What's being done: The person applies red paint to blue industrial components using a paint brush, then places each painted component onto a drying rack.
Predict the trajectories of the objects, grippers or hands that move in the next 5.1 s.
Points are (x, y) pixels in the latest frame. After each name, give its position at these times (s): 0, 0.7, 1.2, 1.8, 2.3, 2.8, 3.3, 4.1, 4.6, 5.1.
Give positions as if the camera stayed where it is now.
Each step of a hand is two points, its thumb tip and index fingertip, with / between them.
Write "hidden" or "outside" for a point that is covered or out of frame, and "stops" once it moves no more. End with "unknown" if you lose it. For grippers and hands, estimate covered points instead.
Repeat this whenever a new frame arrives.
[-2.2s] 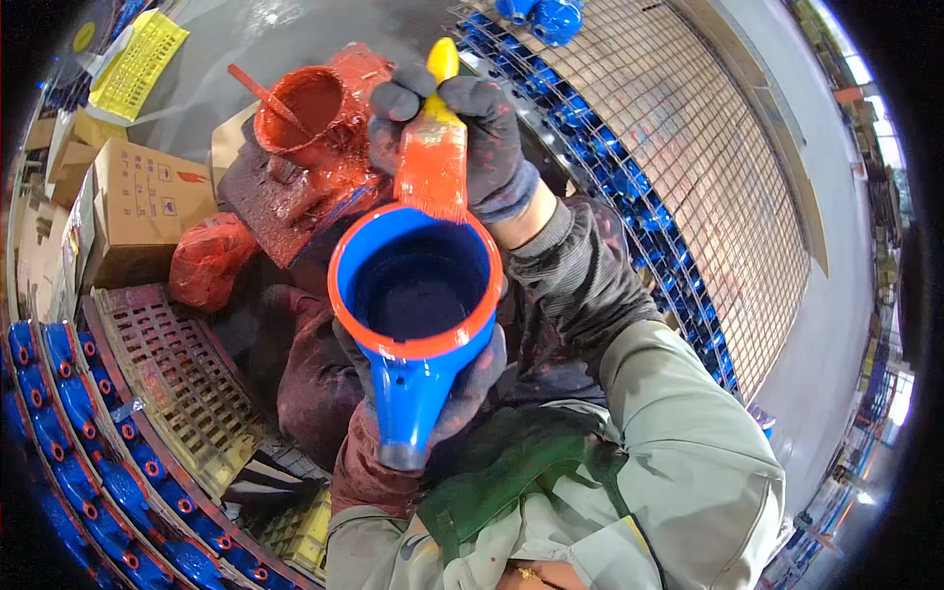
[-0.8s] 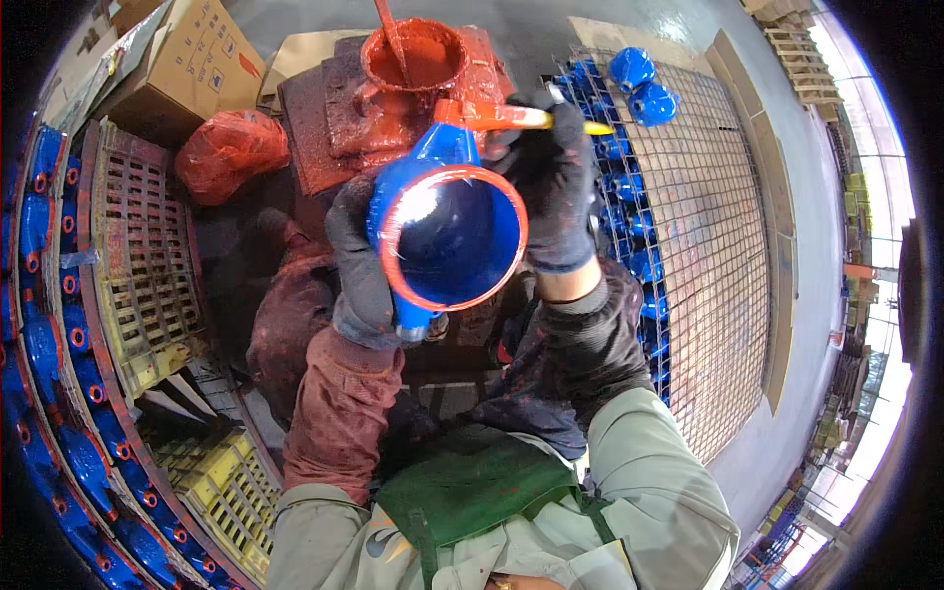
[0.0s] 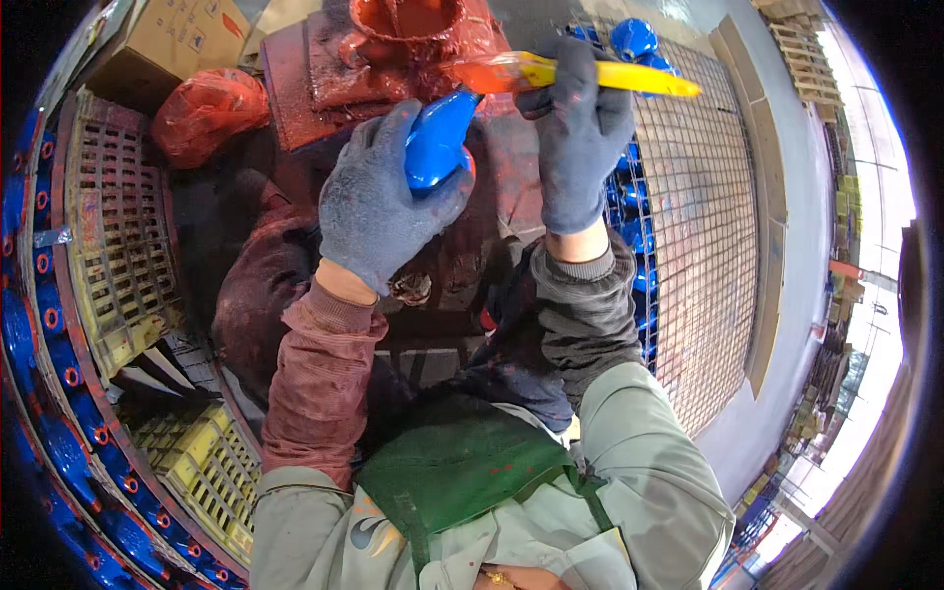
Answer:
yellow-handled paint brush: (546, 72) (563, 72) (510, 72) (668, 292) (651, 424) (628, 477) (606, 463) (585, 454) (594, 447) (620, 320)
blue valve housing: (431, 147) (441, 193) (497, 198) (485, 289) (472, 429) (487, 441) (496, 464) (464, 450) (467, 441) hidden
left hand: (461, 177)/(409, 111) (356, 146)/(427, 130) (388, 152)/(488, 153) (479, 323)/(462, 295) (472, 435)/(503, 486) (482, 453)/(526, 488) (477, 461)/(498, 521) (466, 441)/(450, 495) (473, 447)/(445, 496) unknown
right hand: (574, 54)/(555, 43) (601, 65)/(568, 54) (550, 79)/(509, 91) (698, 335)/(691, 286) (685, 422)/(675, 402) (639, 470)/(642, 458) (626, 478)/(607, 440) (593, 452)/(589, 459) (594, 446)/(596, 452) (646, 329)/(635, 300)

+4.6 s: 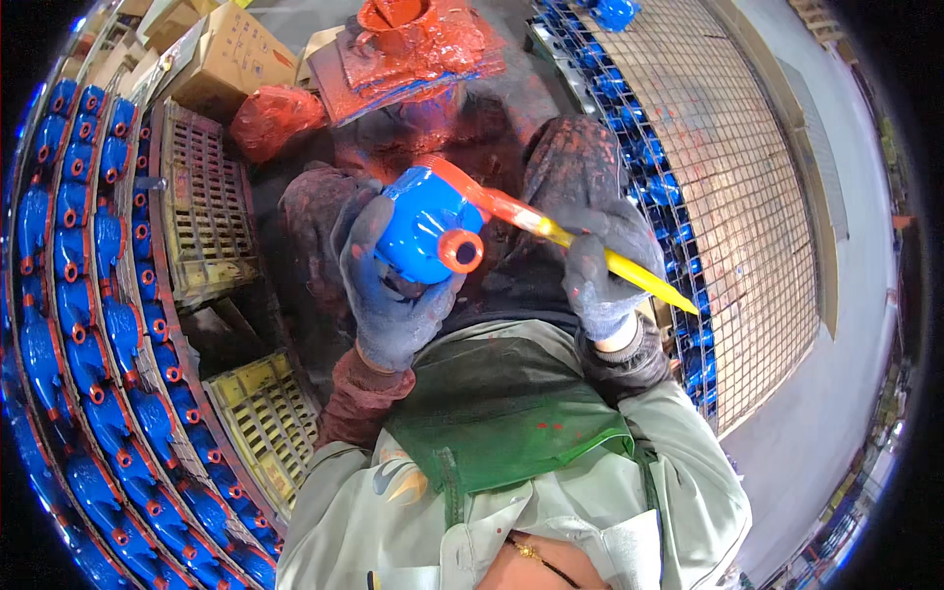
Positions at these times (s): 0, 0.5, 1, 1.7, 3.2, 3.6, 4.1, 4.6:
yellow-handled paint brush: (563, 237) (598, 168) (620, 169) (693, 148) (735, 131) outside outside (471, 2)
blue valve housing: (428, 224) (46, 246) hidden hidden hidden hidden hidden hidden
blue valve housing: (614, 12) (614, 12) (614, 12) (614, 12) (696, 186) (410, 8) (237, 76) (241, 62)
right hand: (566, 240)/(565, 242) (622, 166)/(608, 150) (640, 173)/(629, 152) (674, 150)/(688, 125) (693, 145)/(708, 123) outside outside outside

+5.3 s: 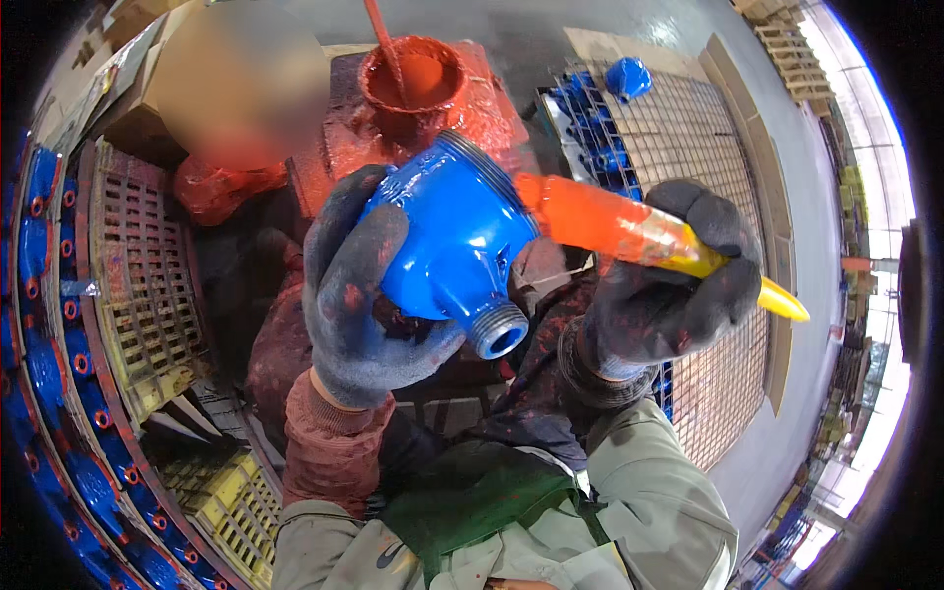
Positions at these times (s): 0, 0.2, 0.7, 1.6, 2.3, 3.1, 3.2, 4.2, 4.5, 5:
yellow-handled paint brush: (671, 245) (658, 247) (652, 251) (591, 157) (603, 131) (537, 138) (526, 138) (565, 155) (578, 145) (501, 136)
blue valve housing: (450, 239) (470, 235) (447, 214) (426, 255) (490, 262) (449, 256) (444, 257) (457, 228) (469, 269) (511, 289)
left hand: (470, 298)/(396, 210) (470, 294)/(437, 221) (483, 305)/(367, 174) (331, 216)/(496, 223) (404, 232)/(486, 229) (378, 225)/(428, 208) (377, 220)/(437, 208) (480, 251)/(430, 181) (398, 232)/(458, 210) (433, 247)/(508, 244)
right hand: (743, 288)/(694, 222) (733, 283)/(691, 224) (705, 269)/(660, 222) (628, 148)/(593, 138) (635, 141)/(594, 115) (583, 133)/(541, 123) (570, 134)/(525, 125) (539, 134)/(541, 135) (603, 135)/(563, 125) (542, 137)/(509, 151)

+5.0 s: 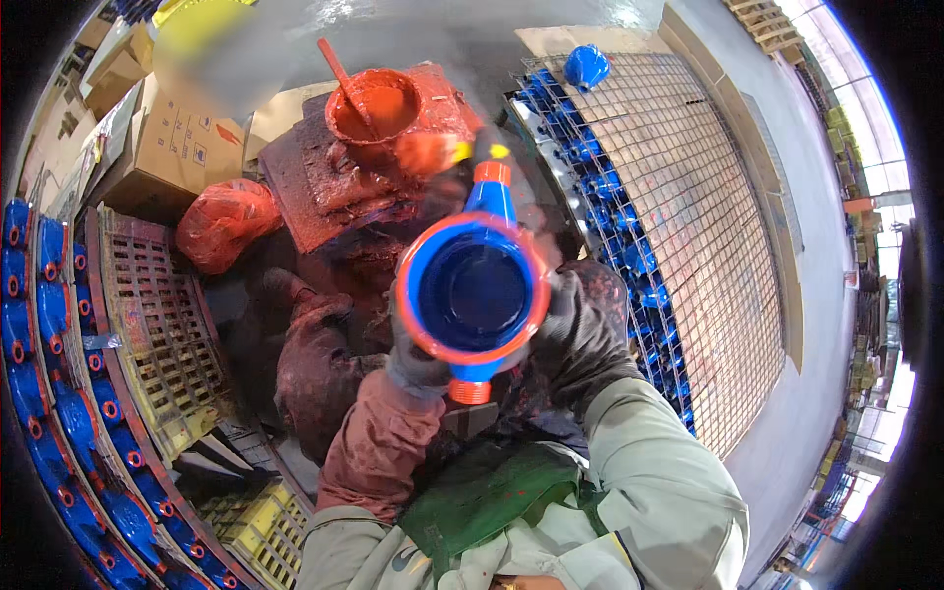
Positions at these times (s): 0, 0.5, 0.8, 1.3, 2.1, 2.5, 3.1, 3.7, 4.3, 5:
yellow-handled paint brush: (459, 150) (627, 270) (634, 382) (678, 323) (667, 298) (661, 193) (614, 113) (702, 221) (748, 366) (427, 94)
blue valve housing: (474, 288) (448, 281) (482, 409) hidden hidden hidden hidden hidden hidden hidden
blue valve housing: (586, 66) (586, 66) (586, 66) (586, 66) (586, 66) (586, 66) (587, 70) (678, 246) (469, 403) (178, 265)
left hand: (409, 263)/(479, 248) (453, 325)/(399, 247) (479, 426)/(483, 433) unknown
right hand: (498, 143)/(468, 163) (674, 277)/(629, 246) (676, 385)/(645, 359) (672, 330)/(688, 308) (689, 301)/(672, 277) (650, 188)/(646, 169) (595, 98)/(610, 99) (680, 217)/(694, 213) (683, 393)/(711, 373) (424, 93)/(423, 87)

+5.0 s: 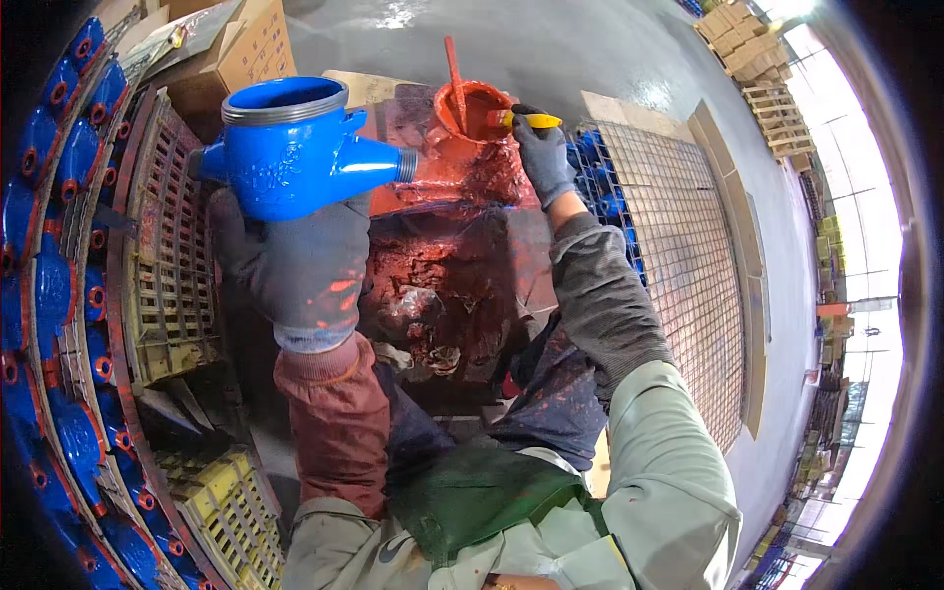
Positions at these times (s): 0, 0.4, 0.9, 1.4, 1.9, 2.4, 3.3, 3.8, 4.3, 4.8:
yellow-handled paint brush: (516, 119) (544, 134) (612, 156) (665, 236) (673, 238) (649, 208) (613, 191) (606, 187) (578, 176) (607, 169)
blue valve housing: (295, 155) (328, 147) (517, 193) (570, 211) (546, 194) (538, 200) (619, 309) (530, 225) (534, 241) (521, 239)
left hand: (219, 194)/(255, 130) (241, 199)/(312, 121) (519, 267)/(442, 160) (530, 280)/(527, 183) (548, 270)/(477, 170) (479, 221)/(525, 192) (537, 242)/(608, 288) (531, 262)/(504, 182) (472, 205)/(525, 203) (473, 201)/(497, 200)
right hand: (517, 117)/(513, 112) (555, 130)/(545, 128) (644, 162)/(611, 143) (706, 249)/(676, 225) (702, 245)/(676, 224) (681, 220)/(655, 197) (634, 184)/(619, 182) (615, 172)/(608, 164) (599, 170)/(575, 160) (625, 169)/(602, 158)

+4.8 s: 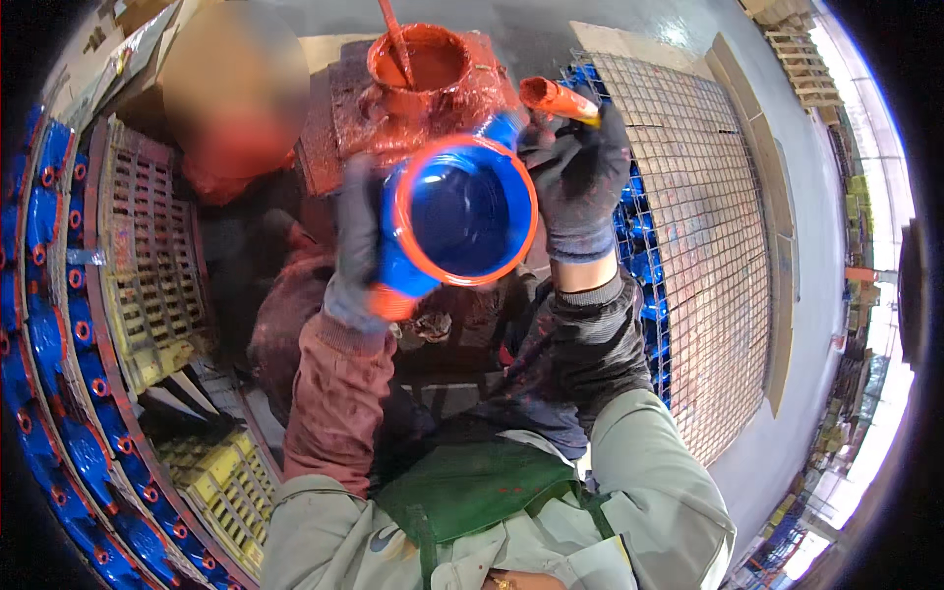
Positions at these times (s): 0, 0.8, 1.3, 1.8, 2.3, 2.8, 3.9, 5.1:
yellow-handled paint brush: (581, 109) (589, 131) (469, 122) (607, 243) (618, 437) (649, 501) (643, 422) (691, 329)
blue valve housing: (454, 214) (463, 231) (475, 260) (456, 240) (459, 441) (479, 470) (407, 563) (137, 493)
left hand: (392, 173)/(437, 162) (428, 211)/(450, 179) (459, 230)/(539, 250) (394, 237)/(455, 184) (475, 443)/(462, 477) (475, 478)/(521, 516) (430, 568)/(348, 574) unknown
right hand: (606, 107)/(572, 95) (604, 114)/(584, 114) (539, 113)/(495, 121) (644, 247)/(605, 224) (652, 431)/(635, 417) (652, 500)/(667, 488) (668, 420)/(654, 409) (683, 328)/(704, 317)

